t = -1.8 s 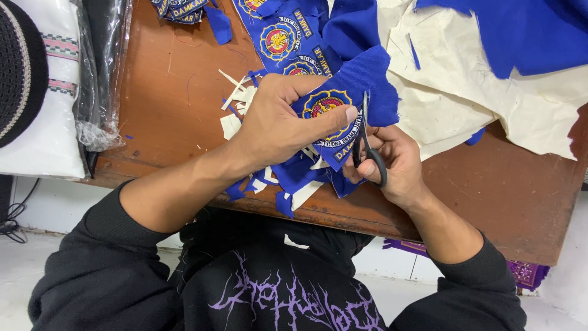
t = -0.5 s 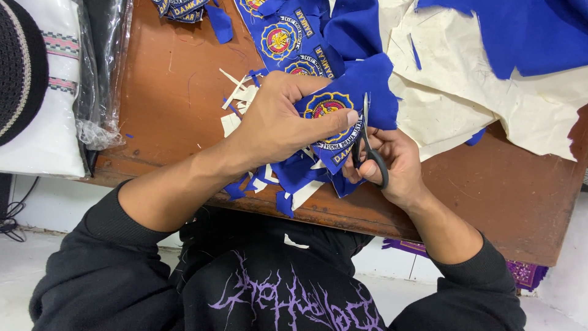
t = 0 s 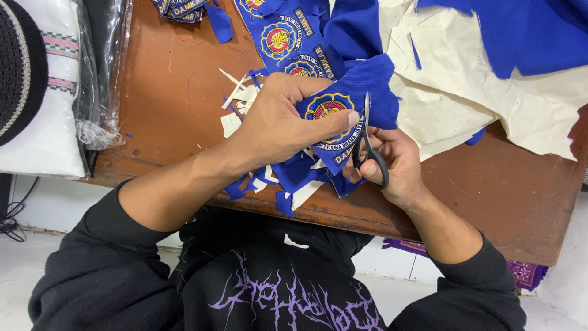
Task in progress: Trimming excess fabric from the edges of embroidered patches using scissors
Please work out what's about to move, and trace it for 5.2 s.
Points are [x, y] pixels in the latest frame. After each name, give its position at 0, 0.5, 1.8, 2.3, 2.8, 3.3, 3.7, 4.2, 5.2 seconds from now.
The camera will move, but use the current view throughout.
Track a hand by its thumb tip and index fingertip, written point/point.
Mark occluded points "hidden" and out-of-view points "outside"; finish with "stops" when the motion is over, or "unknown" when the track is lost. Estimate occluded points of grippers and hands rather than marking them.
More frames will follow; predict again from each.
blue embroidered DAMKAR patch: [335, 120] [335, 121] [335, 127] [335, 129] [336, 133] [334, 139] [329, 140] stops
left hand: [357, 116]/[352, 130] [358, 116]/[351, 134] [355, 109]/[322, 126] [359, 115]/[339, 131] [361, 118]/[347, 131] [354, 109]/[343, 122] [355, 110]/[334, 126] [356, 114]/[341, 123] [356, 117]/[341, 131]
right hand: [363, 169]/[350, 141] [362, 168]/[353, 133] [354, 165]/[353, 122] [356, 165]/[352, 120] [356, 166]/[351, 117] [356, 165]/[352, 120] [356, 168]/[345, 116] [357, 169]/[348, 112] [353, 167]/[353, 108]

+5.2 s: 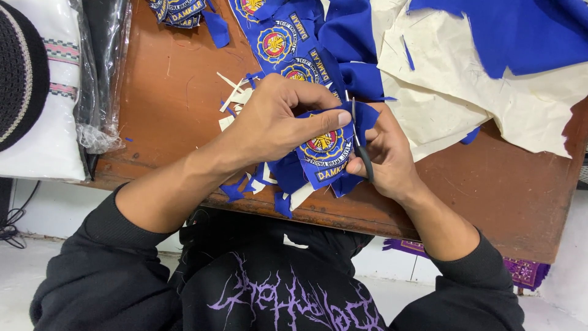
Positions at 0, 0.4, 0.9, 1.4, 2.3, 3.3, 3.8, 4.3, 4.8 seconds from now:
black-handled scissors: [357, 141] [358, 141] [356, 143] [355, 146] [357, 139] [356, 139] [355, 137] [399, 96] [395, 96]
blue embroidered DAMKAR patch: [323, 143] [323, 147] [321, 149] [318, 153] [317, 134] [315, 136] [317, 138] [319, 113] [324, 100]
blue fabric offcut: hidden hidden hidden hidden [364, 121] [367, 121] [366, 118] [424, 102] [395, 113]
left hand: [350, 117]/[336, 131] [351, 119]/[341, 134] [348, 126]/[337, 139] [349, 131]/[337, 140] [349, 109]/[348, 114] [348, 113]/[344, 114] [349, 117]/[345, 120] [342, 84]/[336, 91] [348, 106]/[331, 81]
right hand: [349, 167]/[349, 109] [350, 167]/[350, 120] [352, 172]/[350, 121] [350, 174]/[351, 123] [342, 162]/[353, 115] [349, 166]/[358, 122] [348, 165]/[363, 124] [386, 105]/[395, 104] [433, 85]/[373, 96]

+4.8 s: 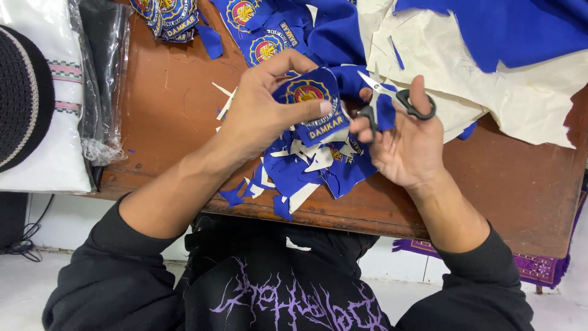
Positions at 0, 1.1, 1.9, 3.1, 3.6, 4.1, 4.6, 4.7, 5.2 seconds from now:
black-handled scissors: [384, 95] [392, 102] [386, 110] [379, 98] [349, 70] [343, 92] [342, 103] stops
blue embroidered DAMKAR patch: [311, 103] [342, 122] [338, 122] [330, 86] [309, 99] [304, 85] [304, 88] [305, 90] [310, 101]
blue fabric offcut: [385, 112] hidden hidden hidden [372, 101] stops
left hand: [334, 107]/[316, 84] [352, 145]/[350, 111] [342, 140]/[349, 104] [346, 88]/[338, 63] [333, 95]/[334, 85] [316, 78]/[320, 71] [316, 81]/[313, 76] [318, 84]/[312, 83] [322, 93]/[317, 90]
right hand: [420, 82]/[362, 97] [361, 123]/[383, 82] [349, 125]/[380, 89] [366, 117]/[390, 91] [341, 106]/[356, 64] [344, 116]/[345, 76] [348, 122]/[344, 87] [348, 123]/[345, 88] [346, 126]/[345, 92]

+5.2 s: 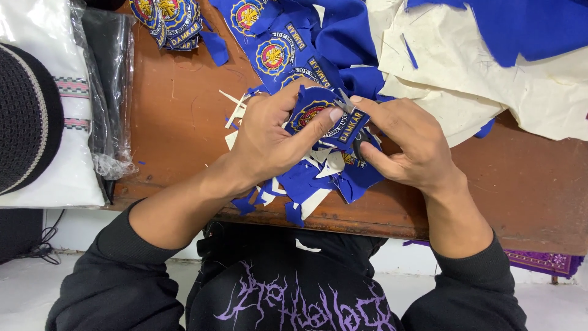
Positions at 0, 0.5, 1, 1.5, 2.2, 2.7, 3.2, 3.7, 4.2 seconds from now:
black-handled scissors: [355, 117] [353, 116] [373, 99] [405, 92] [356, 151] [360, 103] [358, 121] [359, 121] [369, 126]
blue embroidered DAMKAR patch: [323, 118] [324, 120] [323, 117] [322, 111] [324, 104] [327, 118] [323, 122] stops
left hand: [336, 110]/[330, 106] [335, 112]/[328, 109] [328, 104]/[317, 116] [337, 111]/[323, 107] [326, 91]/[320, 108] [337, 108]/[319, 117] [336, 111]/[306, 131] [336, 113]/[310, 133] [335, 111]/[291, 132]
right hand: [359, 136]/[358, 103] [361, 140]/[355, 107] [379, 119]/[374, 87] [379, 110]/[398, 81] [346, 161]/[351, 134] [364, 138]/[367, 101] [366, 146]/[363, 113] [368, 145]/[368, 116] [366, 147]/[372, 113]

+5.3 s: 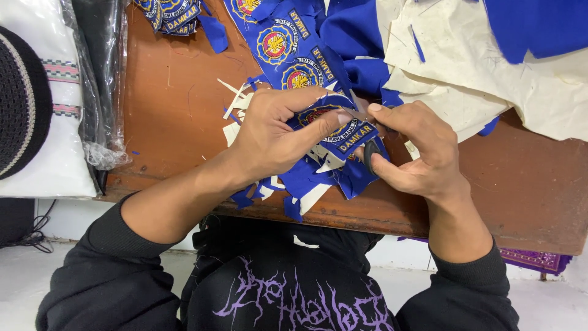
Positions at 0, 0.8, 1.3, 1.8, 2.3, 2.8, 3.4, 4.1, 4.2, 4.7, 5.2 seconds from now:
black-handled scissors: [368, 127] [367, 123] [376, 123] [367, 130] [366, 125] [368, 124] [392, 115] [440, 89] [439, 89] [428, 98] [403, 104]
blue embroidered DAMKAR patch: [333, 124] [333, 125] [327, 118] [330, 124] [331, 124] [331, 125] [337, 159] [363, 99] [362, 102] [355, 126] [342, 116]
left hand: [340, 114]/[350, 117] [346, 114]/[357, 110] [337, 102]/[298, 115] [340, 112]/[325, 120] [340, 114]/[317, 125] [342, 111]/[298, 127] [354, 152]/[335, 155] [359, 136]/[361, 104] [359, 136]/[363, 106] [366, 150]/[367, 144] [362, 135]/[355, 116]
right hand: [370, 145]/[377, 112] [374, 141]/[374, 114] [364, 149]/[378, 111] [362, 150]/[375, 115] [372, 142]/[374, 114] [376, 144]/[373, 116] [364, 144]/[383, 106] [401, 101]/[429, 82] [400, 102]/[426, 82] [390, 115]/[417, 92] [372, 119]/[396, 95]

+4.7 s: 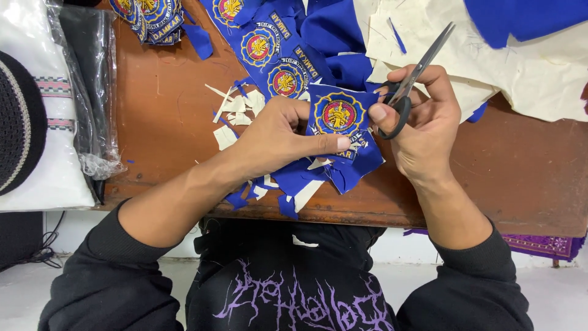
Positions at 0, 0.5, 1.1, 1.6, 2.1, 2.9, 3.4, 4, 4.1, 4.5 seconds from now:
black-handled scissors: [408, 86] [383, 94] [352, 135] [349, 138] [349, 131] [353, 134] [352, 135] [351, 134] [351, 134] [361, 130]
blue embroidered DAMKAR patch: [339, 120] [324, 110] [311, 97] [305, 95] [309, 116] [308, 121] [307, 123] [306, 123] [305, 123] [311, 125]
left hand: [350, 142]/[352, 136] [344, 127]/[338, 109] [331, 105]/[327, 96] [325, 99]/[317, 90] [326, 109]/[283, 119] [324, 112]/[299, 129] [324, 113]/[301, 132] [324, 112]/[302, 132] [325, 113]/[291, 133] [322, 111]/[301, 131]
right hand: [372, 106]/[397, 82] [355, 112]/[377, 86] [336, 136]/[345, 102] [334, 144]/[348, 100] [342, 146]/[348, 119] [348, 153]/[349, 131] [348, 155]/[349, 135] [348, 155]/[350, 139] [347, 154]/[350, 139] [355, 153]/[355, 135]

